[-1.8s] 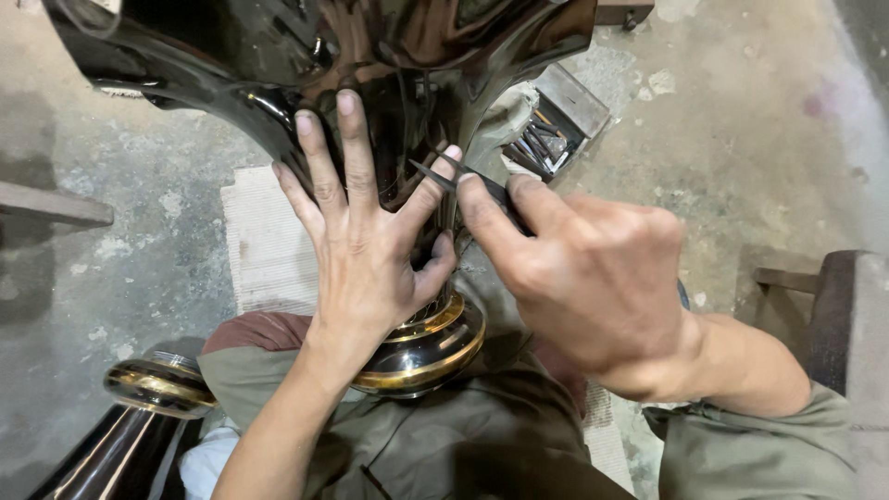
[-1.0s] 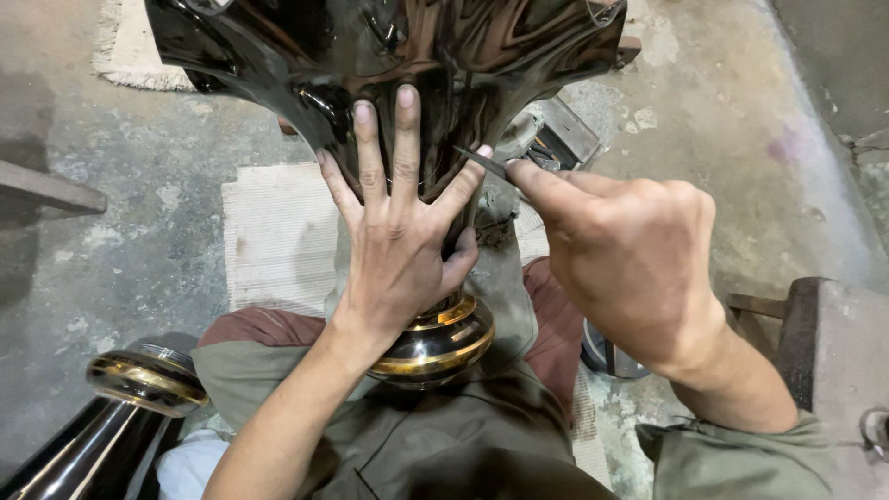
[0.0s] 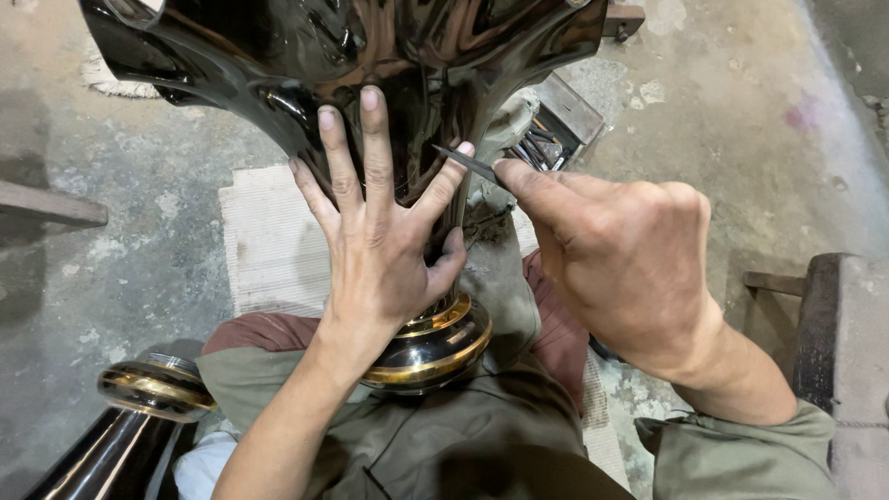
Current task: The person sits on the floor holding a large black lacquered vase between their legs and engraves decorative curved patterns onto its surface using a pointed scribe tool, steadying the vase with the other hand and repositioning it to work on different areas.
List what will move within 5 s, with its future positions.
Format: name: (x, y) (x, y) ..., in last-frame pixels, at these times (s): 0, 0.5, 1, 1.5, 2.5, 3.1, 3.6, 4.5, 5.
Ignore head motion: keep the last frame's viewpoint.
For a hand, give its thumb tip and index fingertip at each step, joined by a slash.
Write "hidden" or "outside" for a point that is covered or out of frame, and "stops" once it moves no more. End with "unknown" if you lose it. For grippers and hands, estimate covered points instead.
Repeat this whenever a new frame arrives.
black lacquered vase with gold rings: (389, 118) (387, 118) (375, 136) (372, 142) (398, 114) (408, 105) (408, 121) (387, 137) (357, 150)
two-pronged metal divider scribe: (493, 175) (491, 176) (477, 187) (489, 208) (502, 197) (510, 153) (533, 185) (539, 210) (494, 174)
left hand: (454, 235)/(470, 157) (452, 234)/(469, 161) (438, 260)/(445, 204) (437, 261)/(441, 182) (461, 240)/(469, 180) (412, 263)/(353, 143) (414, 284)/(364, 158) (396, 302)/(362, 181) (363, 316)/(349, 219)
right hand: (527, 188)/(502, 169) (529, 194)/(501, 173) (530, 209)/(496, 186) (510, 219)/(472, 193) (542, 211)/(490, 165) (525, 165)/(490, 129) (571, 198)/(487, 163) (535, 208)/(512, 172) (561, 191)/(482, 157)

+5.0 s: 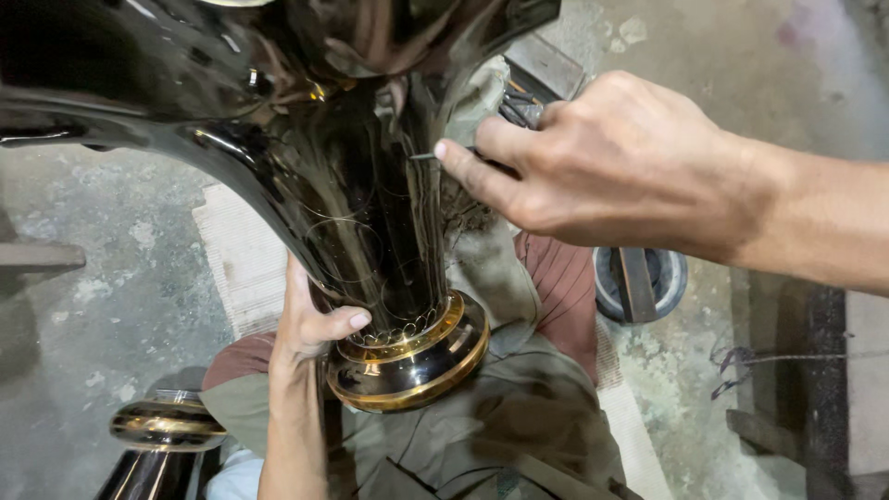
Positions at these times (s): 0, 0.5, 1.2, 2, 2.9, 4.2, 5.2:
black lacquered vase with gold rings: (326, 146) (299, 137) (289, 121) (297, 135) (317, 121) (365, 109) (369, 101)
two-pronged metal divider scribe: (472, 156) (458, 151) (427, 115) (235, 72) (452, 114) (480, 156) (476, 156)
left hand: (362, 317)/(332, 218) (342, 310)/(316, 219) (332, 290)/(315, 208) (290, 276)/(300, 207) (302, 258)/(282, 169) (435, 215)/(439, 140) (443, 209)/(447, 140)
right hand: (545, 164)/(456, 139) (457, 141)/(461, 96) (484, 141)/(449, 106) (302, 78)/(308, 74) (437, 136)/(420, 93) (500, 184)/(489, 151) (512, 176)/(484, 153)

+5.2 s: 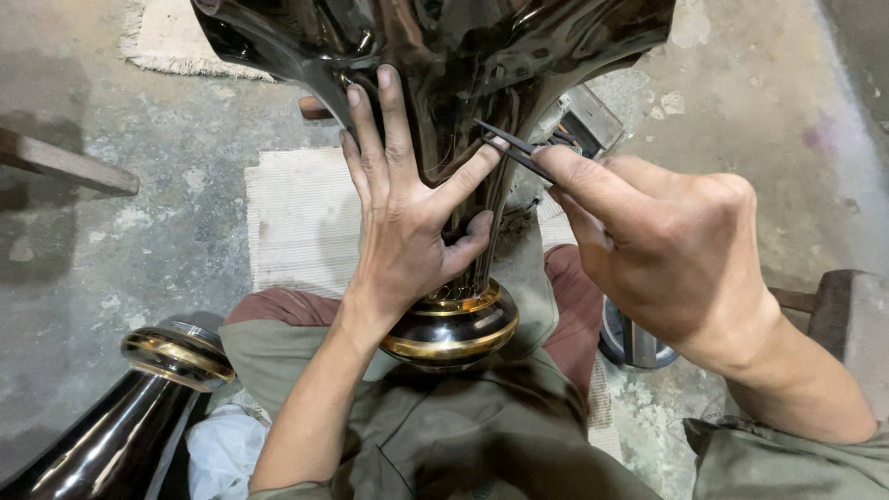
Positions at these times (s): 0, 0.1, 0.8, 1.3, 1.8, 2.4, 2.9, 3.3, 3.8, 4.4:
black lacquered vase with gold rings: (438, 104) (439, 105) (440, 96) (430, 94) (429, 103) (341, 90) (416, 100) (432, 85) (443, 89) (431, 88)
two-pronged metal divider scribe: (535, 160) (534, 159) (490, 132) (467, 127) (480, 142) (483, 133) (485, 125) (497, 131) stops
left hand: (478, 216)/(500, 152) (481, 216)/(499, 151) (488, 203)/(502, 135) (481, 198)/(487, 135) (460, 207)/(410, 139) (419, 224)/(400, 184) (470, 188)/(347, 107) (494, 146)/(363, 77) (511, 134)/(382, 45) (506, 133)/(354, 46)
right hand: (562, 185)/(544, 158) (561, 184)/(545, 155) (539, 215)/(503, 124) (567, 155)/(481, 120) (530, 143)/(561, 164) (473, 148)/(500, 160) (543, 162)/(560, 146) (566, 139)/(589, 151) (569, 144)/(528, 106) (549, 163)/(510, 126)

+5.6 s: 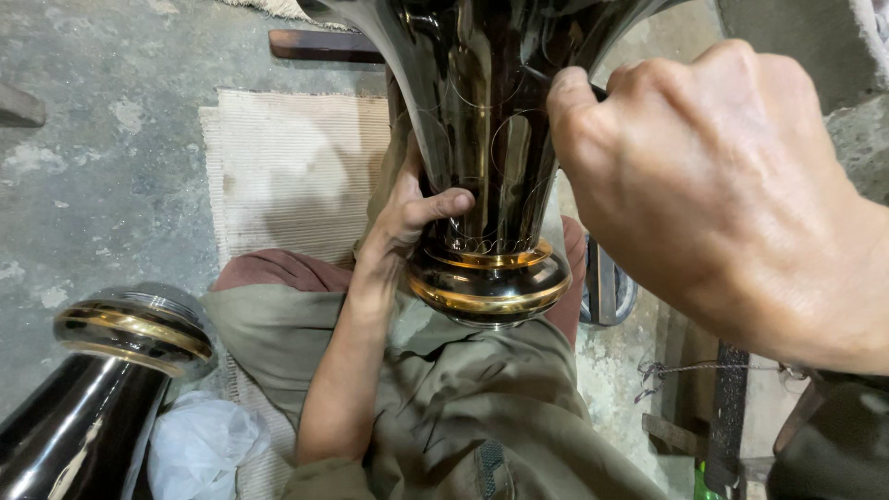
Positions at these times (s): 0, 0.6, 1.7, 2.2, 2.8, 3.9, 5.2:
black lacquered vase with gold rings: (486, 56) (482, 63) (470, 71) (456, 72) (443, 64) (406, 53) (427, 62)
two-pronged metal divider scribe: (590, 92) (589, 117) (592, 122) (589, 98) (559, 81) (520, 74) (544, 135)
left hand: (471, 207)/(446, 104) (464, 218)/(446, 120) (460, 230)/(442, 133) (444, 243)/(422, 133) (422, 249)/(410, 147) (411, 214)/(350, 112) (431, 142)/(322, 24)
right hand: (611, 131)/(608, 97) (597, 165)/(560, 121) (606, 164)/(615, 110) (623, 114)/(595, 98) (627, 116)/(603, 73) (574, 117)/(531, 69) (530, 154)/(542, 111)

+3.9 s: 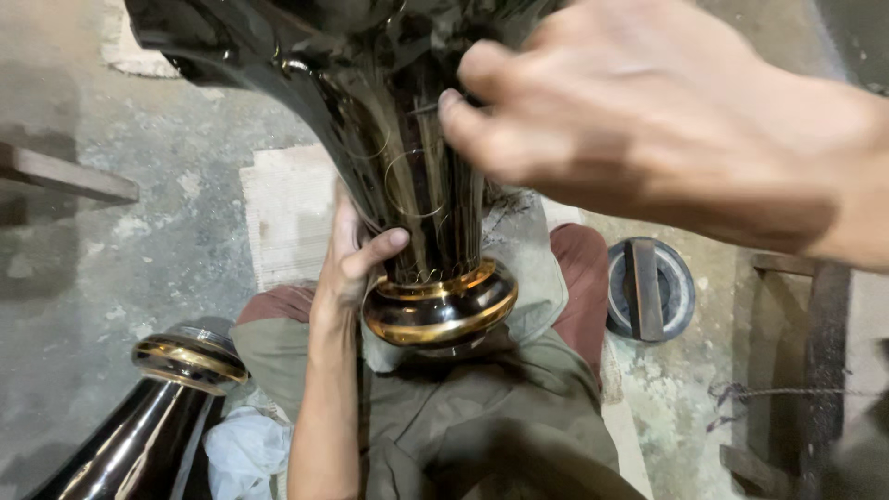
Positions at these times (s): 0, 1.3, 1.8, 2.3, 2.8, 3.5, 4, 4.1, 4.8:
black lacquered vase with gold rings: (396, 90) (387, 103) (388, 102) (388, 102) (388, 101) (397, 90) (397, 92) (395, 95) (385, 104)
two-pronged metal divider scribe: (465, 100) (515, 151) (516, 153) (515, 152) (516, 152) (509, 134) (501, 145) (500, 149) (493, 164)
left hand: (408, 240)/(363, 150) (419, 171)/(257, 101) unknown
right hand: (532, 131)/(475, 94) (506, 172)/(504, 130) (506, 172)/(504, 130) (509, 171)/(506, 130) (505, 163)/(500, 132) (516, 165)/(490, 117) (534, 186)/(487, 116) (531, 185)/(479, 112) (523, 184)/(459, 139)

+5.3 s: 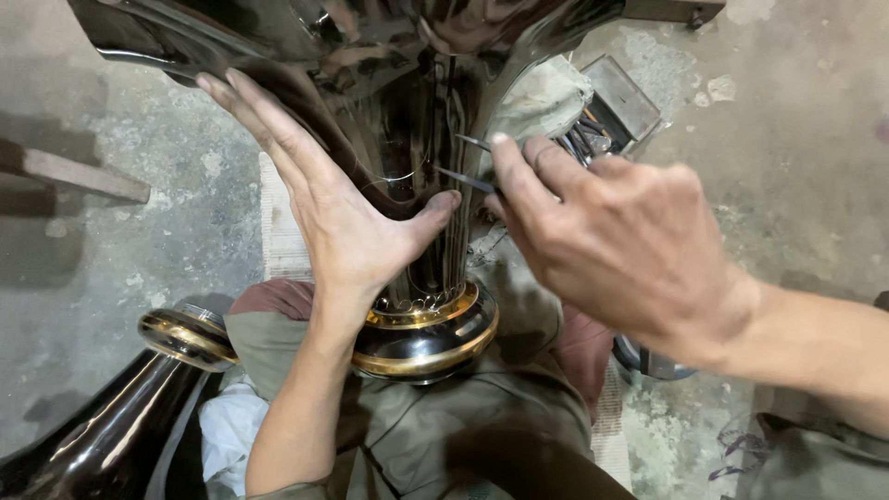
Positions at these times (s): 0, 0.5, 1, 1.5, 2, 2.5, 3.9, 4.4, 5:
black lacquered vase with gold rings: (392, 111) (387, 127) (375, 130) (378, 127) (374, 123) (373, 119) (392, 101) (386, 106) (386, 106)
two-pronged metal divider scribe: (497, 169) (487, 179) (499, 163) (503, 151) (501, 143) (495, 139) (549, 166) (496, 371) (511, 365)
left hand: (439, 209)/(239, 114) (433, 226)/(233, 137) (421, 229)/(221, 131) (428, 227)/(233, 129) (440, 224)/(244, 123) (437, 223)/(254, 125) (430, 204)/(353, 106) (480, 406)/(487, 378) (497, 406)/(502, 397)
right hand: (508, 202)/(504, 138) (507, 208)/(488, 159) (542, 179)/(493, 153) (541, 174)/(501, 138) (544, 160)/(499, 127) (535, 141)/(515, 107) (542, 196)/(538, 144) (506, 384)/(485, 341) (509, 398)/(508, 384)

